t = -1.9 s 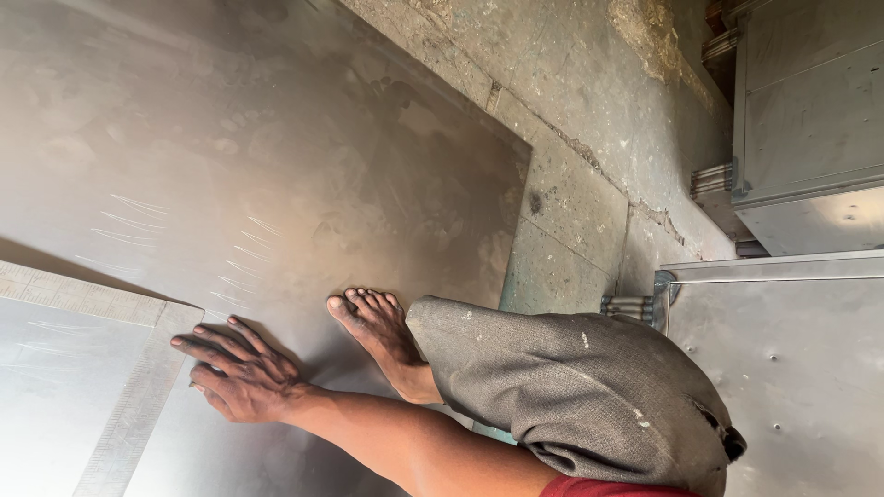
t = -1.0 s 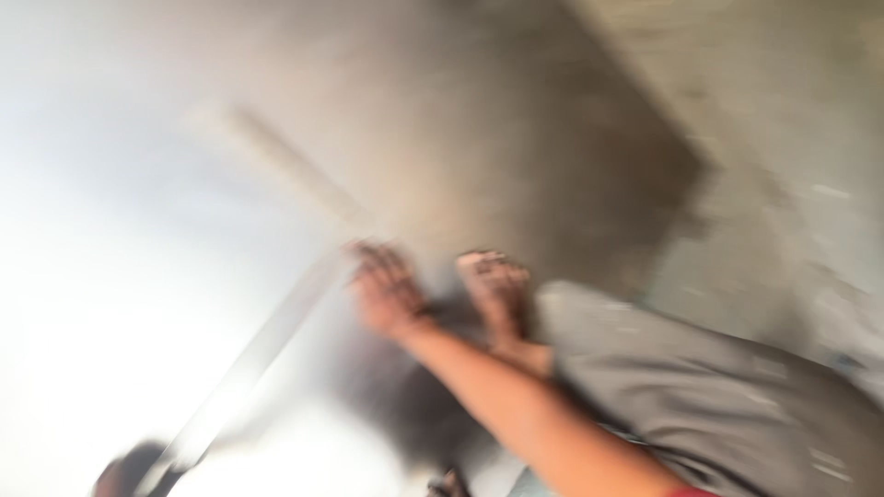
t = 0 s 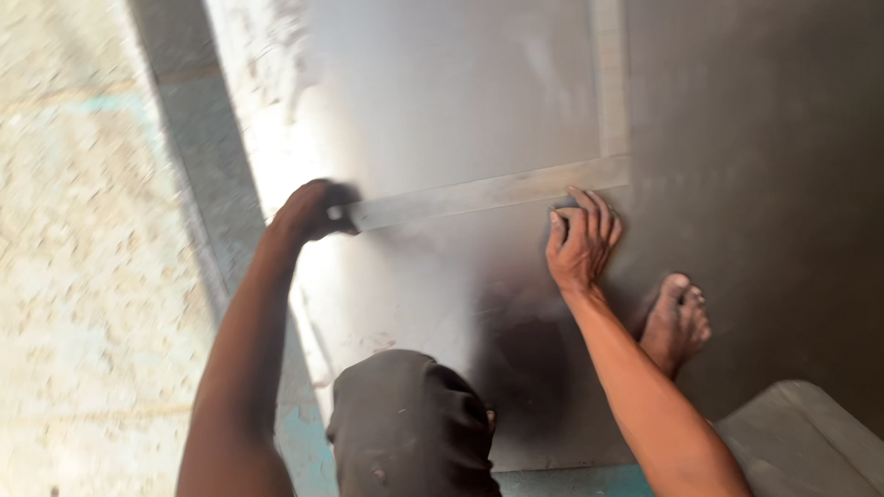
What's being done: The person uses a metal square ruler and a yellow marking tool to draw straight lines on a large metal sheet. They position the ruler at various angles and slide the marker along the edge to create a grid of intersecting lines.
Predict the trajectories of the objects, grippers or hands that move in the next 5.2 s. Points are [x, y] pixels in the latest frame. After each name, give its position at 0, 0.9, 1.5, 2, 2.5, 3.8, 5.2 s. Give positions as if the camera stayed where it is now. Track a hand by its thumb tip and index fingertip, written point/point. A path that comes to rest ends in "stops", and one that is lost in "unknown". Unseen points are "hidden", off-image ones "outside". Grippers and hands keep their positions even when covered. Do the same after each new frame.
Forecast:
L-shaped metal square ruler: [532, 186] [479, 146] [513, 176] [527, 198] [518, 191] [535, 182] [508, 182]
small yellow marking tool: hidden hidden hidden hidden [601, 208] [387, 236] [395, 235]
left hand: [352, 235]/[351, 208] [473, 227]/[469, 200] unknown
right hand: [549, 212]/[554, 210] [519, 186]/[522, 179] [520, 201]/[517, 199] [596, 229]/[597, 227] [606, 212]/[606, 213] [396, 237]/[391, 231] [394, 243]/[393, 233]

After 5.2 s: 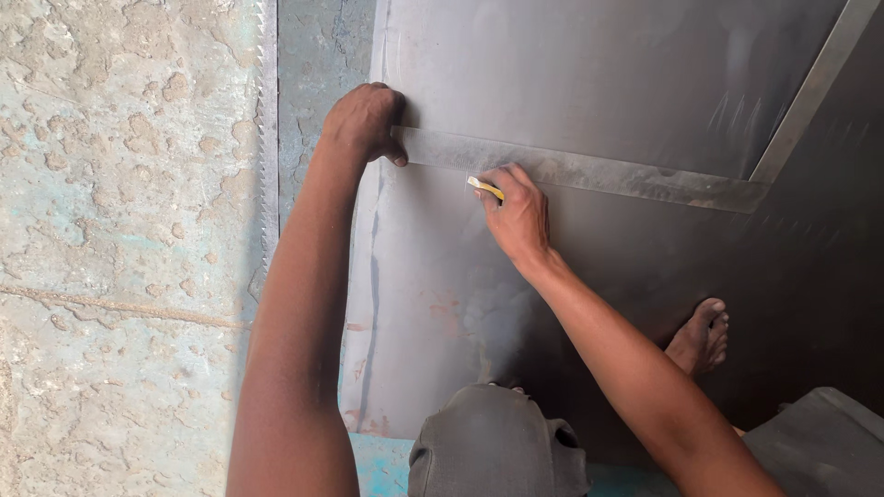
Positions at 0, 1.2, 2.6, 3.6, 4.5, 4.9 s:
L-shaped metal square ruler: [628, 177] [634, 173] [355, 153] [364, 176] [366, 190] [370, 176]
small yellow marking tool: [486, 188] [592, 197] [570, 229] [413, 213] [410, 221] [447, 337]
left hand: [398, 166]/[395, 128] [395, 160]/[396, 121] [343, 169]/[316, 136] [341, 189]/[316, 162] [342, 199]/[316, 169] [350, 189]/[325, 158]
right hand: [481, 196]/[484, 185] [598, 206]/[596, 204] [574, 233]/[568, 220] [414, 223]/[414, 212] [416, 229]/[415, 222] [455, 344]/[455, 337]

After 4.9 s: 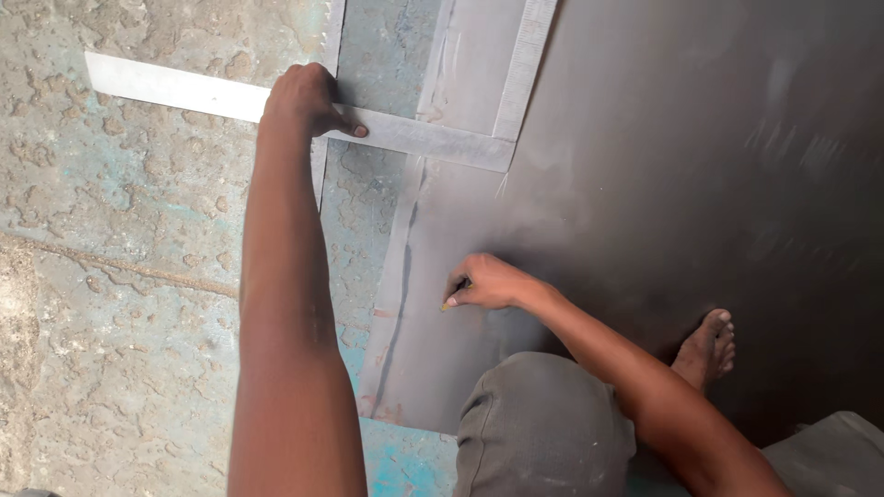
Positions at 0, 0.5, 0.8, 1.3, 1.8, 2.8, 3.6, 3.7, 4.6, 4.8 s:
L-shaped metal square ruler: [380, 130] [529, 118] [746, 242] [826, 313] outside outside outside outside outside outside
small yellow marking tool: [450, 297] outside outside outside outside [797, 339] hidden hidden hidden hidden
left hand: [358, 141]/[334, 108] [484, 126]/[467, 108] [662, 236]/[662, 193] [698, 365]/[688, 332] [738, 353]/[727, 320] [716, 327]/[715, 291] [719, 325]/[720, 286] [721, 326]/[722, 286] [722, 324]/[720, 287] [681, 311]/[677, 274]
right hand: [458, 304]/[458, 298] outside outside outside outside [795, 349]/[800, 340] [779, 397]/[771, 391] [785, 392]/[779, 383] [780, 404]/[774, 399] [835, 354]/[831, 348]

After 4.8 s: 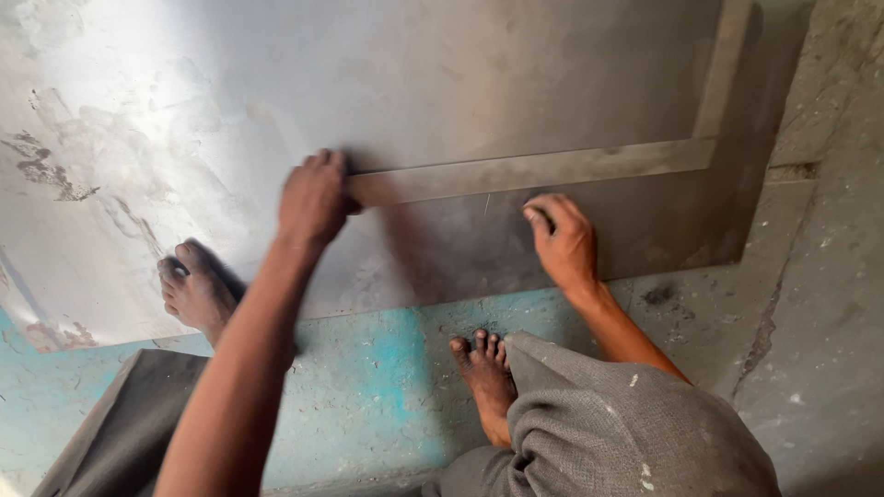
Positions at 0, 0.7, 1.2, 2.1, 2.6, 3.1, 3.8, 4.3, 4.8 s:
L-shaped metal square ruler: [587, 166] [466, 165] [468, 167] [467, 170] [465, 168] [467, 169] [473, 173] [575, 250] [509, 208]
small yellow marking tool: hidden [520, 216] [487, 192] [494, 206] [477, 188] [469, 195] [478, 201] [491, 231] [505, 260]
left hand: [360, 209]/[340, 166] [269, 208]/[241, 176] [271, 205]/[244, 174] [273, 208]/[245, 172] [271, 209]/[243, 174] [271, 209]/[243, 174] [276, 212]/[252, 179] [370, 259]/[355, 227] [304, 248]/[288, 213]
right hand: [529, 217]/[528, 211] [518, 227]/[519, 213] [485, 202]/[488, 188] [480, 225]/[485, 217] [480, 213]/[479, 207] [464, 199]/[466, 187] [472, 206]/[475, 194] [546, 314]/[552, 306] [502, 269]/[502, 257]

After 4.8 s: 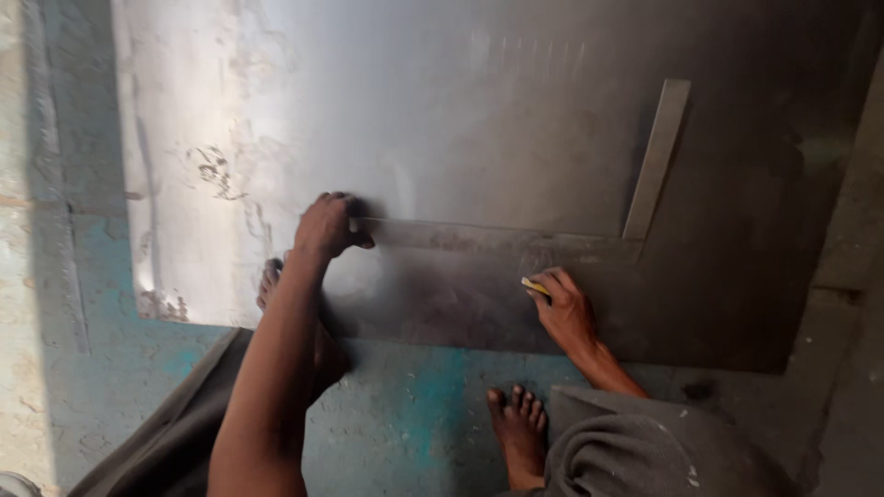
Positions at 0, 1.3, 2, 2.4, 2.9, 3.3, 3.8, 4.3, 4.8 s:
small yellow marking tool: [536, 287] [496, 304] [497, 258] [494, 254] [491, 264] [480, 255] [481, 252] [475, 257] [466, 252]
left hand: [370, 248]/[364, 218] [357, 238]/[350, 204] stops
right hand: [532, 295]/[534, 284] [495, 305]/[498, 299] [496, 260]/[499, 255] [498, 260]/[498, 257] [483, 268]/[487, 258] [482, 260]/[483, 255] [485, 268]/[485, 266] [469, 262]/[472, 250] [468, 272]/[470, 269]

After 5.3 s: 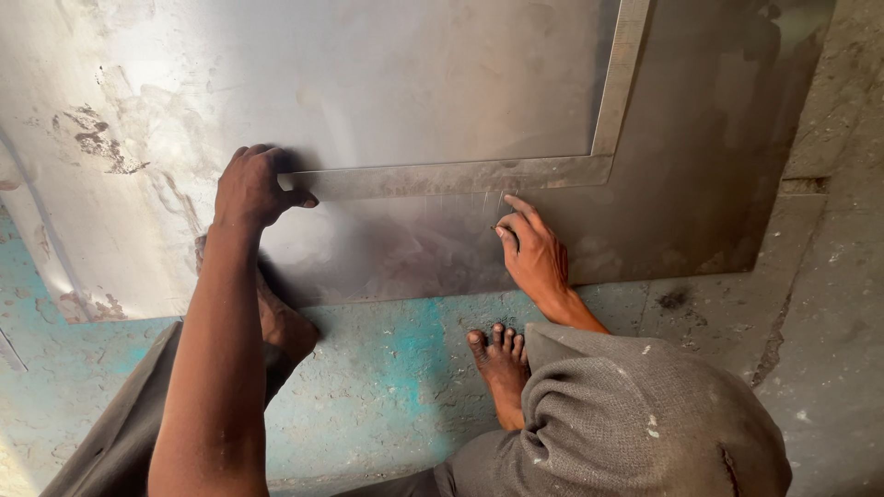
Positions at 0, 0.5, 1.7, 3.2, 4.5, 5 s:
L-shaped metal square ruler: [500, 175] [501, 171] [505, 173] [526, 131] [490, 25] [494, 38]
left hand: [312, 203]/[299, 171] [310, 204]/[297, 169] [316, 206]/[298, 169] [327, 197]/[289, 181] [499, 47]/outside [512, 49]/outside
right hand: [501, 230]/[504, 229] [473, 244]/[477, 242] [452, 209]/[452, 197] [558, 210]/[564, 204] [458, 283]/[494, 264] [464, 289]/[493, 280]

